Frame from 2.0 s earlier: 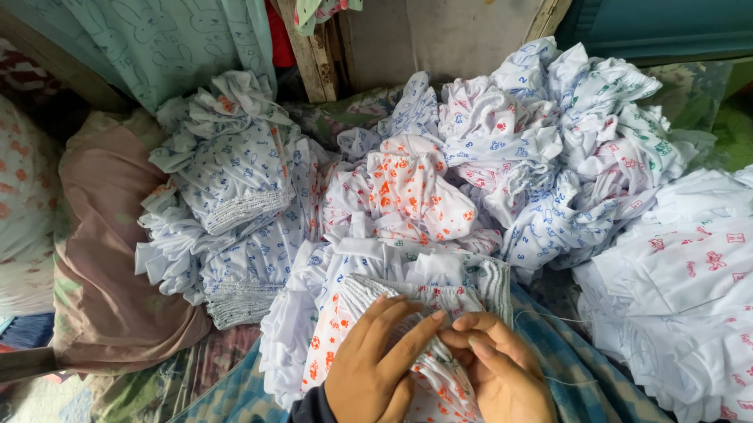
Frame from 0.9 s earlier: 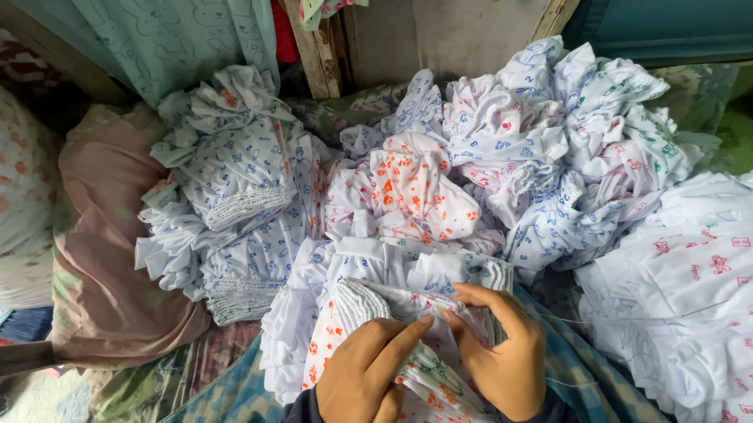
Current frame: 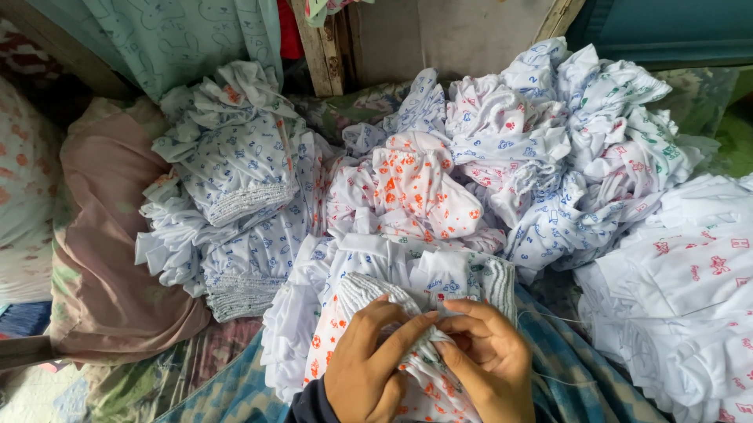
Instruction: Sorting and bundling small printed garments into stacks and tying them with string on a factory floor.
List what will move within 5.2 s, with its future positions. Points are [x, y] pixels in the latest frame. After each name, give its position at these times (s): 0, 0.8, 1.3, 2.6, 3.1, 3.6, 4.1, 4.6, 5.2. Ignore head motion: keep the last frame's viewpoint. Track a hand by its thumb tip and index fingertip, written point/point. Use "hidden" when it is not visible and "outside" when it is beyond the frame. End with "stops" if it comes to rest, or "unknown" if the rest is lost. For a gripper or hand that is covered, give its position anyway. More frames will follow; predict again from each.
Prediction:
left hand: [400, 380]/[431, 318] [395, 378]/[428, 319] [399, 380]/[431, 320] [397, 367]/[434, 311] [393, 388]/[430, 330] [389, 395]/[428, 331] [390, 400]/[431, 332] [393, 400]/[432, 331] [412, 397]/[432, 330]
right hand: [443, 355]/[446, 306] [464, 308]/[457, 297] [475, 333]/[473, 311] [462, 327]/[440, 331] [442, 318]/[444, 303] [455, 328]/[449, 307] [459, 325]/[459, 309] [460, 327]/[467, 316] [449, 353]/[480, 296]

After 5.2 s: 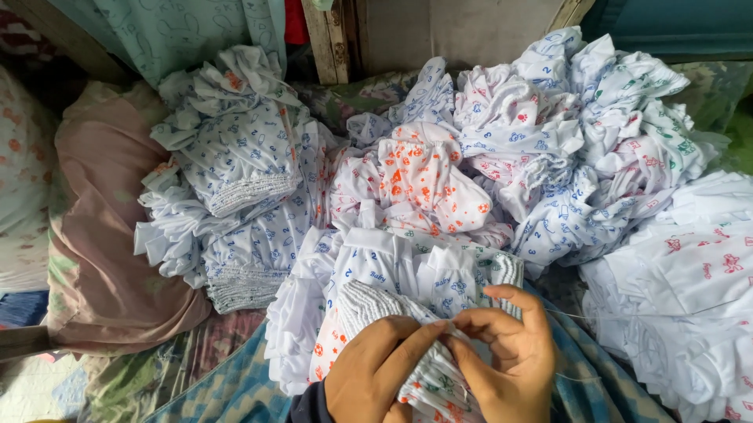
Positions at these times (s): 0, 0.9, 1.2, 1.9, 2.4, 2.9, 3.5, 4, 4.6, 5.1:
bunch of white garments with orange print on top: [395, 355] [394, 358] [397, 357] [408, 367] [406, 367] [406, 358] [417, 360] [431, 351] [424, 338] [432, 351]
thin white string: [571, 315] [571, 315] [571, 315] [571, 315] [571, 315] [571, 315] [571, 315] [571, 315] [598, 318] [584, 310]
left hand: [423, 397]/[440, 327] [410, 391]/[431, 326] [411, 390]/[434, 324] [425, 386]/[443, 365] [382, 408]/[411, 331] [403, 391]/[420, 316] [396, 383]/[428, 301] [403, 359]/[430, 300] [418, 323]/[438, 299] [443, 370]/[460, 294]
right hand: [455, 349]/[487, 292] [448, 352]/[450, 289] [443, 354]/[449, 285] [415, 282]/[395, 273] [454, 301]/[439, 293] [433, 340]/[426, 285] [456, 333]/[441, 278] [687, 287]/[691, 279] [701, 314]/[720, 314] [671, 337]/[686, 332]

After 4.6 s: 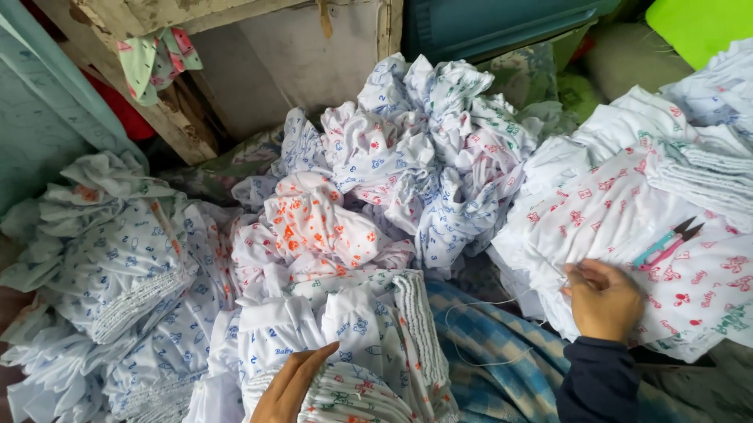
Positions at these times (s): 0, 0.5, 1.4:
bunch of white garments with orange print on top: [332, 397] [330, 412] outside
thin white string: [500, 304] [470, 307] [436, 370]
left hand: [323, 384]/[337, 350] outside/[345, 342] outside/[321, 353]
right hand: [568, 271]/[582, 266] [534, 309]/[543, 300] outside

